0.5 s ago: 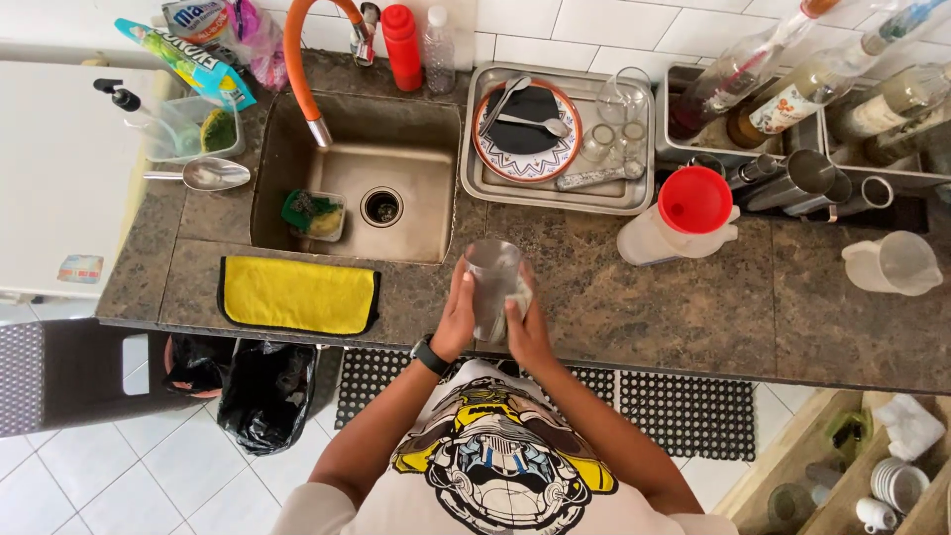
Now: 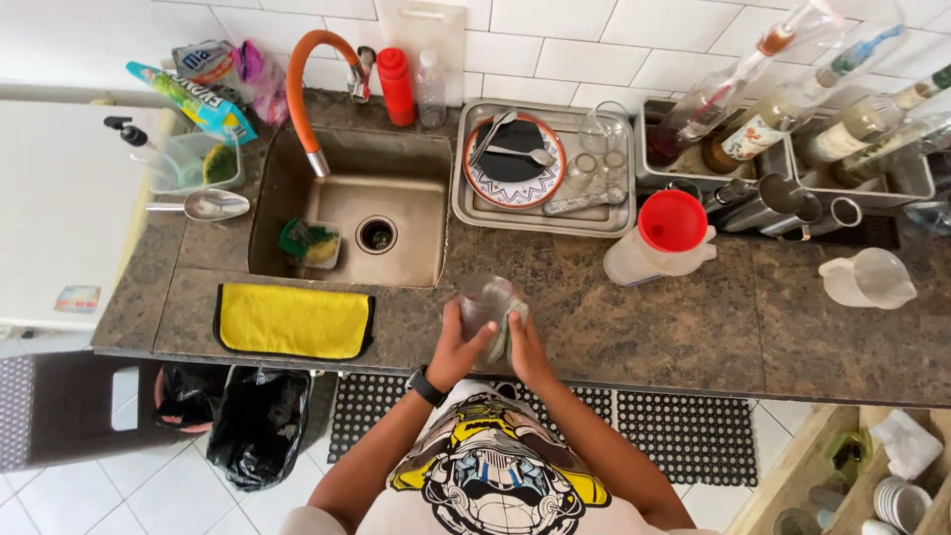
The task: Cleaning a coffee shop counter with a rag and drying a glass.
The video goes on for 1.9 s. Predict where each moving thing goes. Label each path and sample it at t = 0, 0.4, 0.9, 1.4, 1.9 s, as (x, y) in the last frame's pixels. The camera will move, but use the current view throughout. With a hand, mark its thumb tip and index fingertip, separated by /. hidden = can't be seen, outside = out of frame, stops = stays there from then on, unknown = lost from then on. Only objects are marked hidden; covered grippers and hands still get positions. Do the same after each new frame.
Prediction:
gray-green rag: (508, 320) (502, 307) (498, 342) (487, 362) (523, 360)
left hand: (495, 325)/(475, 296) (498, 327)/(470, 300) (491, 331)/(473, 293) (488, 327)/(463, 277) (516, 344)/(491, 288)
right hand: (509, 305)/(510, 290) (515, 294)/(507, 267) (512, 316)/(494, 319) (487, 323)/(491, 331) (504, 326)/(528, 344)

